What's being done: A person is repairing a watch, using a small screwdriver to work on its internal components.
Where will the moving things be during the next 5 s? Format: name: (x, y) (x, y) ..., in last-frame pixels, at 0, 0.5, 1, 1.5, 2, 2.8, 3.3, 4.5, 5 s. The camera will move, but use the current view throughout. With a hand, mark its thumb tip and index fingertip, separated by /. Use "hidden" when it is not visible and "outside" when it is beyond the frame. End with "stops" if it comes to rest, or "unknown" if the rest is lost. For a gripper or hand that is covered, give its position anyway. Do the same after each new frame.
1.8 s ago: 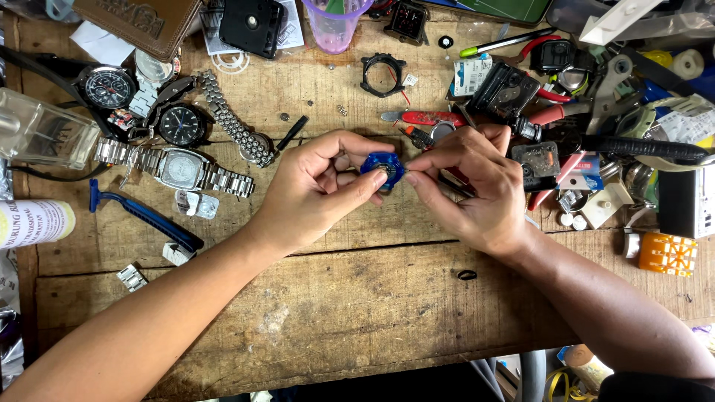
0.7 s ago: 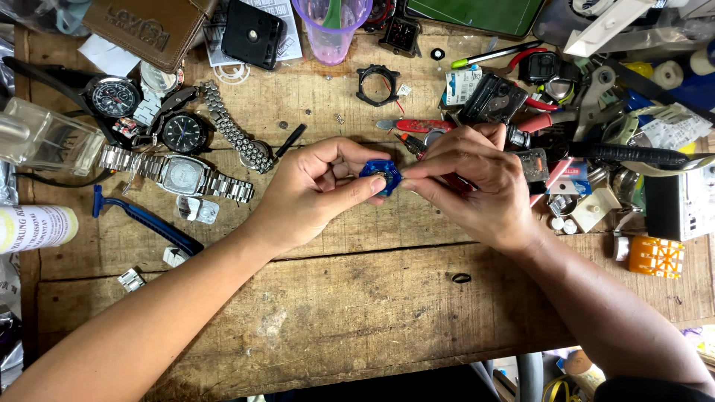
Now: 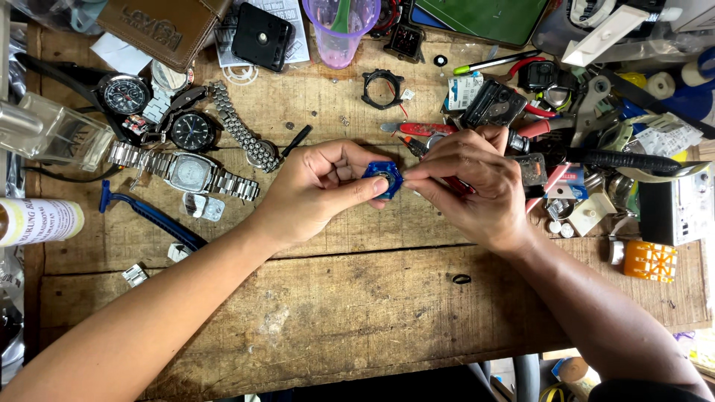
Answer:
blue watch case: (383, 179) (387, 176) (385, 179) (361, 144) (364, 144) (371, 150) (389, 168) (389, 170) (390, 174)
white plastic spacer ring: hidden hidden hidden (379, 184) (379, 185) (395, 173) stops
left hand: (381, 188)/(387, 174) (381, 184)/(396, 159) (382, 188)/(393, 169) (353, 155)/(363, 122) (360, 157)/(365, 125) (367, 162)/(371, 131) (386, 188)/(398, 153) stops
right hand: (405, 183)/(410, 175) (415, 181)/(414, 169) (408, 181)/(409, 174) (389, 194)/(386, 176) (381, 196)/(383, 190) (405, 177)/(403, 168) (399, 168)/(399, 161) (400, 177)/(410, 157) (401, 175)/(410, 159)

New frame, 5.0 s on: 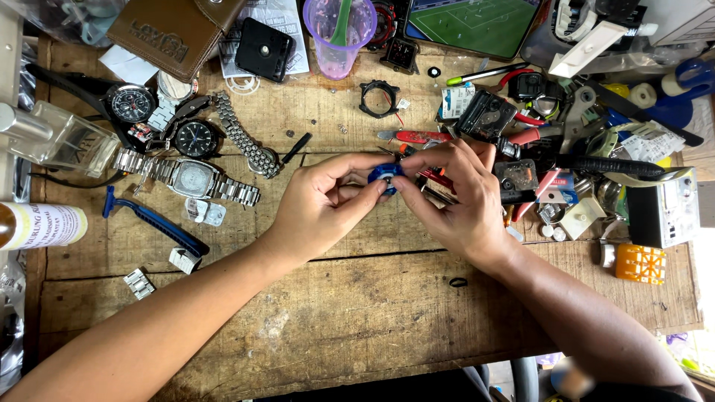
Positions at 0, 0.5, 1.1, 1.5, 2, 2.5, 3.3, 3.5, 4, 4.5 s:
blue watch case: (387, 178) (398, 199) (401, 193) (392, 176) (395, 184) (398, 185) (398, 187) (399, 187) (398, 186) (396, 180)
left hand: (383, 189)/(393, 160) (390, 207)/(405, 199) (387, 206)/(391, 168) (382, 197)/(385, 187) (384, 197)/(389, 198) (385, 200)/(392, 198) (386, 202)/(390, 202) (386, 202)/(389, 200) stops
right hand: (397, 179)/(405, 163) (409, 195)/(411, 198) (426, 205)/(431, 182) (417, 190)/(419, 171) (418, 192)/(435, 186) (424, 194)/(436, 194) (419, 194)/(442, 182) (420, 192)/(442, 188) (421, 192)/(438, 187) (426, 183)/(423, 172)

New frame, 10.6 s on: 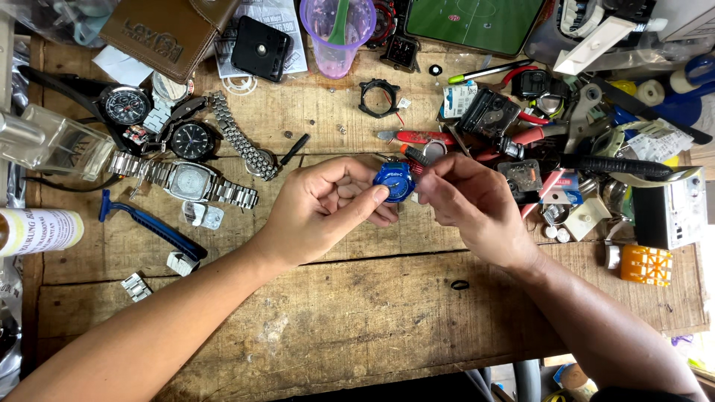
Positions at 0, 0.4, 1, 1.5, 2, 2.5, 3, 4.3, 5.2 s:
blue watch case: (394, 181) (393, 181) (394, 182) (394, 182) (394, 182) (392, 184) (401, 181) (314, 119) (386, 171)
white plastic spacer ring: hidden hidden hidden hidden hidden hidden hidden (314, 119) (386, 171)
round steel watch back cover: (435, 151) (435, 151) (435, 151) (435, 151) (435, 151) (435, 151) (435, 151) (431, 152) (450, 146)
left hand: (382, 201)/(384, 197) (381, 200)/(385, 196) (381, 201)/(382, 197) (382, 200)/(383, 196) (382, 201)/(384, 197) (381, 200)/(381, 201) (385, 193)/(397, 165) (306, 137)/(302, 98) (376, 185)/(384, 151)
right hand: (427, 184)/(421, 186) (427, 185)/(423, 182) (424, 183)/(424, 188) (423, 184)/(424, 192) (422, 185)/(422, 184) (421, 188)/(417, 183) (415, 193)/(417, 172) (452, 146)/(448, 140) (452, 150)/(461, 147)

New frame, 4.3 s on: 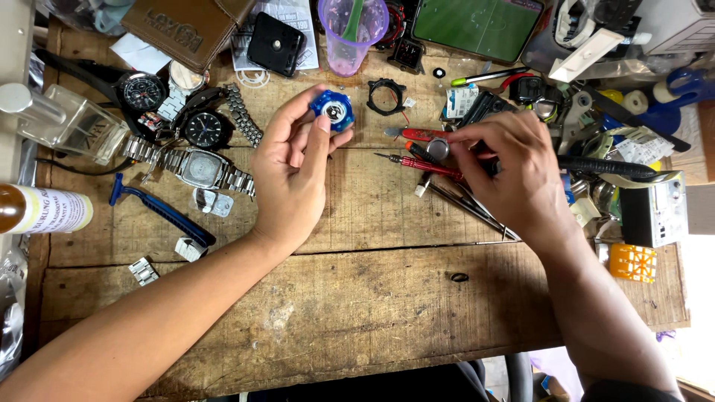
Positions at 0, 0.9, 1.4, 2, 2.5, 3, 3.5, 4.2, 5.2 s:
blue watch case: (333, 111) (397, 163) (404, 170) (404, 170) (402, 174) (399, 174) (381, 159) (363, 145) (375, 161)
white plastic spacer ring: (333, 111) (397, 163) hidden hidden hidden hidden hidden hidden hidden
round steel watch back cover: (438, 148) (457, 143) (407, 171) (408, 171) (404, 176) (400, 177) (381, 161) (364, 146) (376, 162)
red precision screwdriver: (419, 164) (419, 164) (419, 164) (419, 164) (419, 164) (419, 164) (419, 164) (443, 124) (435, 125)
left hand: (325, 126)/(322, 91) (387, 176)/(395, 144) (395, 192)/(405, 152) (395, 190)/(405, 156) (395, 190)/(405, 159) (398, 192)/(407, 159) (384, 177)/(389, 146) (367, 157)/(366, 123) (379, 168)/(381, 142)
right hand: (458, 143)/(454, 137) (458, 147)/(467, 144) (416, 185)/(422, 182) (416, 191)/(415, 185) (413, 195)/(409, 186) (403, 194)/(408, 174) (441, 163)/(440, 154) (457, 140)/(459, 130) (401, 183)/(408, 186)

